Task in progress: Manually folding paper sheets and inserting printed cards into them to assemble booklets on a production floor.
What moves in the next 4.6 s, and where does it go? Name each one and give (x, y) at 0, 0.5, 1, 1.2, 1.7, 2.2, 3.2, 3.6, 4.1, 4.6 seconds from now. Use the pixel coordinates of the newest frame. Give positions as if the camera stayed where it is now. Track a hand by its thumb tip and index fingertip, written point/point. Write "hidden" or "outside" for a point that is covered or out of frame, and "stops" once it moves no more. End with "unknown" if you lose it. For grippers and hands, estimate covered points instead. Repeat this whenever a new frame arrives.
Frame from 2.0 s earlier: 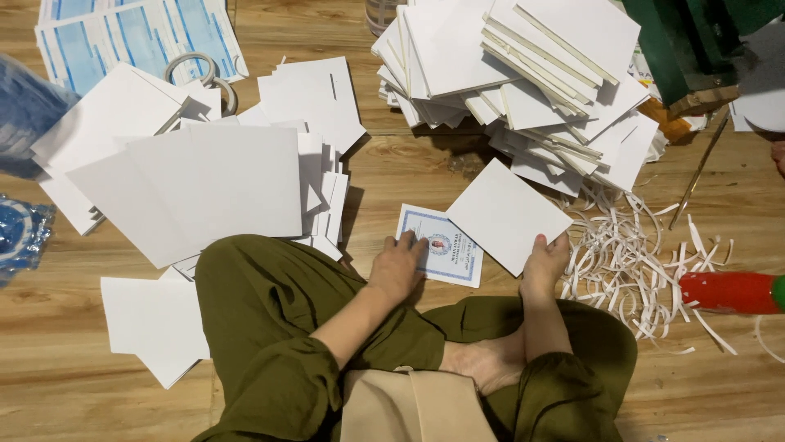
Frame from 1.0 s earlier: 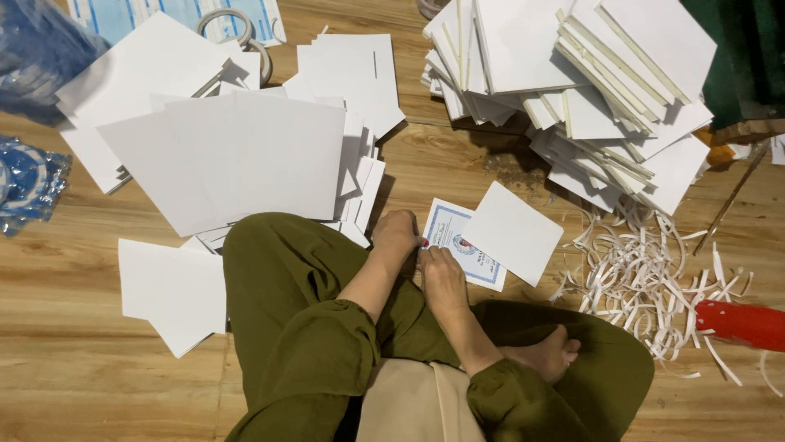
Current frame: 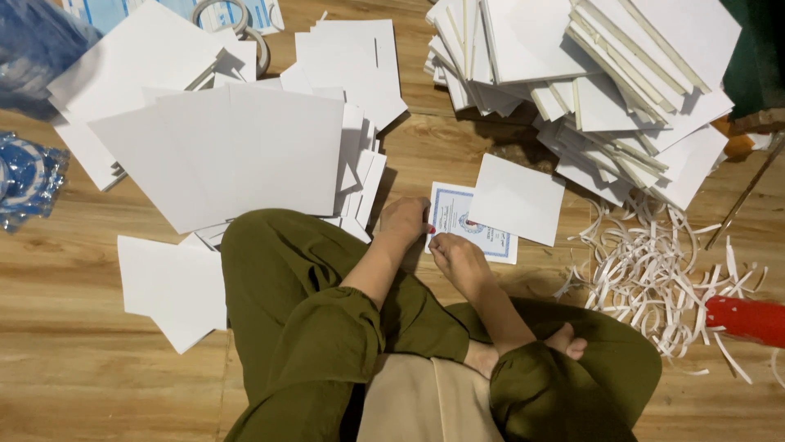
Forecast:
folded white paper sheet: (518, 199) (518, 199) (518, 199) (518, 199) (518, 199) (518, 199) (518, 217) stops
left hand: (426, 226)/(426, 213) (420, 222)/(426, 216) (415, 217)/(429, 216) (416, 217)/(428, 214) (416, 220)/(428, 218) (429, 232)/(424, 216) (436, 210)/(438, 211) (433, 223)/(431, 218) stops
right hand: (433, 253)/(436, 248) (434, 249)/(438, 248) (434, 253)/(439, 250) (432, 248)/(436, 247) (439, 263)/(439, 248) (655, 305)/(658, 311) (528, 254)/(530, 251) stops

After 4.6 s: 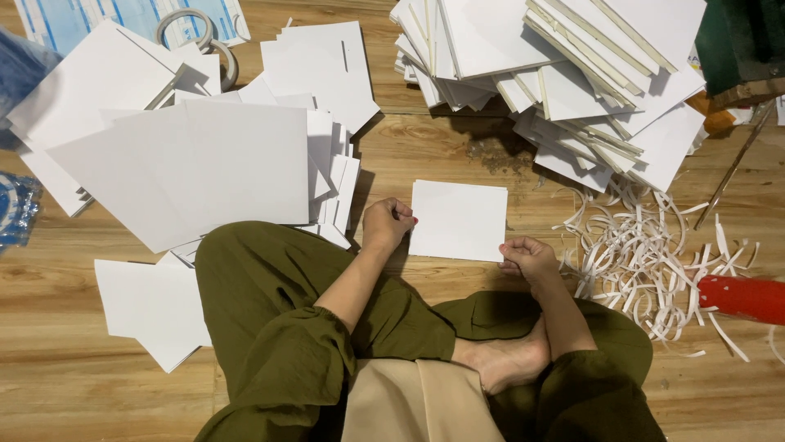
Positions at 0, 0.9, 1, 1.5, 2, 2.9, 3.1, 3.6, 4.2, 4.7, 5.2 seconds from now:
left hand: (410, 222)/(409, 218) (409, 223)/(408, 218) (410, 223)/(408, 219) (411, 223)/(408, 216) (410, 224)/(407, 215) (411, 225)/(408, 216) (411, 225)/(408, 216) (411, 224)/(408, 215) (427, 248)/(423, 224) (417, 239)/(427, 215) (410, 247)/(425, 217)
right hand: (503, 247)/(508, 246) (503, 247)/(507, 245) (504, 247)/(507, 245) (503, 247)/(507, 245) (504, 247)/(508, 245) (501, 246)/(507, 246) (500, 246)/(507, 247) (500, 248)/(507, 249) (497, 248)/(504, 248) (440, 255)/(446, 253) (470, 259)/(477, 256)

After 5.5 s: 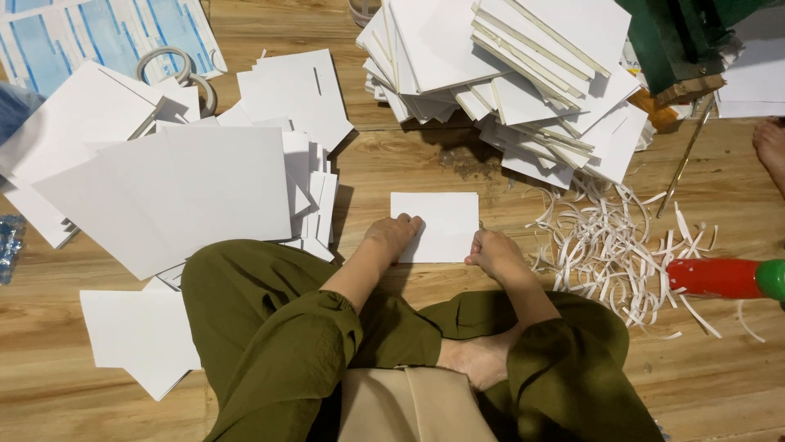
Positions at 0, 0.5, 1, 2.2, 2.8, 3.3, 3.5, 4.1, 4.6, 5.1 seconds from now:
booklet with blue-bordered printed pages: hidden hidden hidden (474, 248) (471, 270) (439, 224) (430, 227) stops
folded white paper sheet: (434, 227) (435, 226) (434, 225) (481, 276) (475, 273) hidden hidden hidden hidden hidden
left hand: (388, 257)/(410, 229) (396, 253)/(411, 230) (430, 245)/(413, 206) (430, 263)/(432, 261) (449, 263)/(463, 273) (355, 191)/(339, 148) (281, 178)/(258, 108) (389, 241)/(379, 238) stops
right hand: (469, 263)/(475, 260) (492, 239)/(495, 227) (430, 231)/(448, 202) (510, 254)/(527, 246) (508, 233)/(484, 227) (478, 215)/(480, 215) (452, 232)/(485, 207) (406, 265)/(407, 253) (397, 261)/(399, 259) (399, 254)/(402, 254)

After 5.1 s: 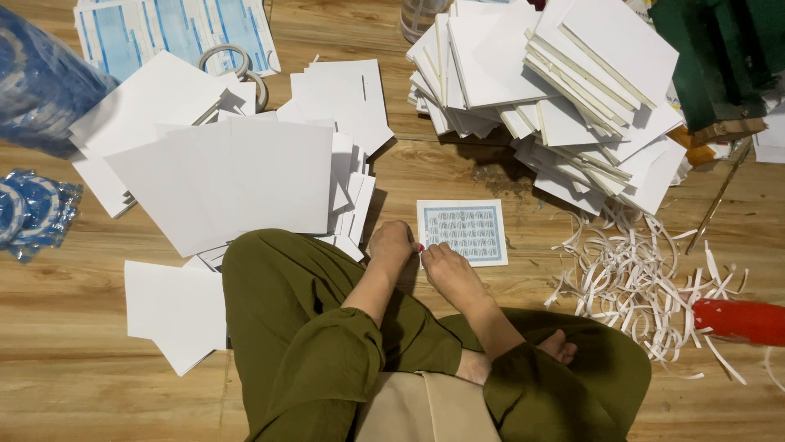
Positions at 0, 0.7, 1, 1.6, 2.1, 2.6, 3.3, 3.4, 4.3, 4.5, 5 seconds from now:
thin white tape backing strip: hidden hidden hidden (454, 272) (453, 270) hidden hidden hidden (458, 269) (448, 276) (510, 264)
right hand: (428, 262)/(430, 262) (429, 269)/(433, 265) (429, 264)/(432, 264) (525, 262)/(533, 260) (468, 272)/(465, 266) (461, 272)/(463, 265) (453, 270)/(454, 267) (454, 269)/(455, 267) (468, 279)/(471, 270) (455, 274)/(456, 270) (571, 261)/(569, 251)

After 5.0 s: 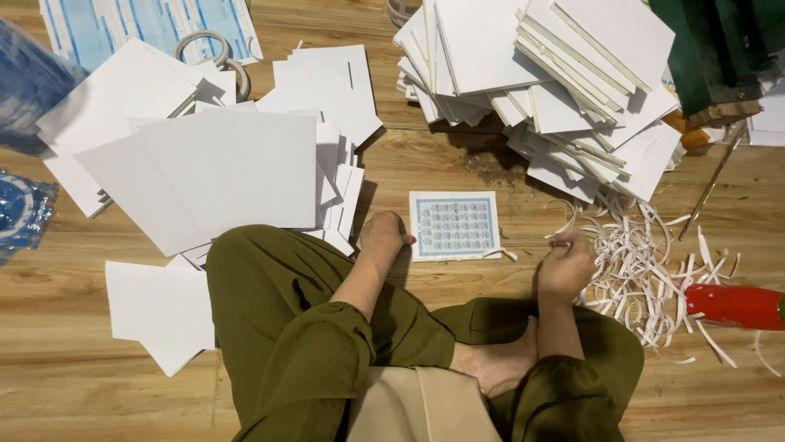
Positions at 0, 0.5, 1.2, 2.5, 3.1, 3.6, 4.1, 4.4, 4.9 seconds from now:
booklet with blue-bordered printed pages: (454, 225) (453, 224) (469, 237) stops
folded white paper sheet: (263, 169) (263, 169) (271, 171) (476, 206) (458, 221) (458, 226) (457, 226) (457, 226) (486, 196)
left hand: (409, 239)/(402, 234) (408, 239)/(401, 235) (290, 169)/(282, 109) (426, 221)/(424, 217) (415, 232)/(411, 230) (414, 237)/(410, 236) (413, 237)/(410, 236) (415, 237)/(411, 236) (443, 201)/(438, 196)
right hand: (561, 249)/(560, 238) (526, 257)/(521, 255) (508, 248)/(507, 238) (516, 232)/(513, 229) (501, 237)/(506, 236) (501, 240)/(506, 240) (499, 241)/(504, 240) (500, 240)/(505, 240) (529, 222)/(528, 224)

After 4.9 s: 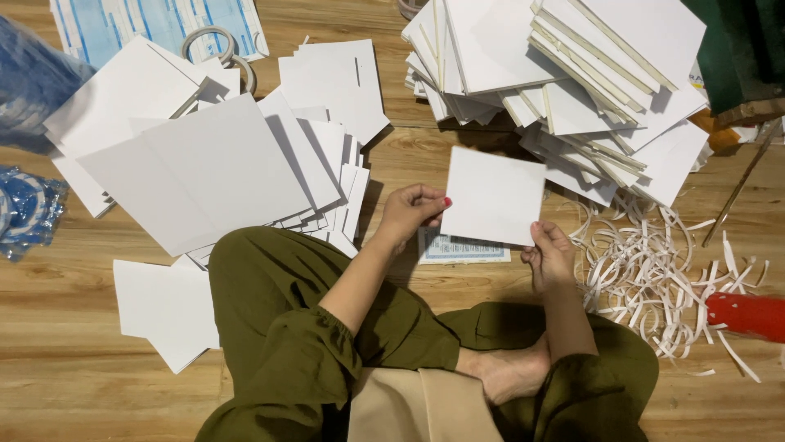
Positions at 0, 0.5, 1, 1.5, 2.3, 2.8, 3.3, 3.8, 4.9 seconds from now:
booklet with blue-bordered printed pages: (464, 246) (464, 246) (464, 220) (456, 198) (479, 189) (452, 212) (436, 237) (438, 253) hidden
folded white paper sheet: hidden hidden hidden (451, 192) (481, 194) hidden hidden hidden hidden
folded white paper sheet: (493, 196) (563, 190) (557, 184) (594, 188) (580, 189) (578, 191) (473, 199) (446, 215) (443, 221)
left hand: (445, 204)/(441, 198) (411, 218)/(409, 204) (458, 244)/(469, 223) (409, 197)/(418, 188) (428, 217)/(437, 200) (453, 224)/(460, 220) (408, 193)/(415, 205) (397, 225)/(391, 225) (397, 234)/(392, 230)
right hand: (537, 225)/(536, 227) (570, 223)/(567, 227) (575, 223)/(573, 225) (597, 229)/(596, 228) (588, 229)/(587, 231) (588, 227)/(586, 230) (517, 232)/(518, 229) (487, 244)/(491, 244) (482, 250)/(488, 249)

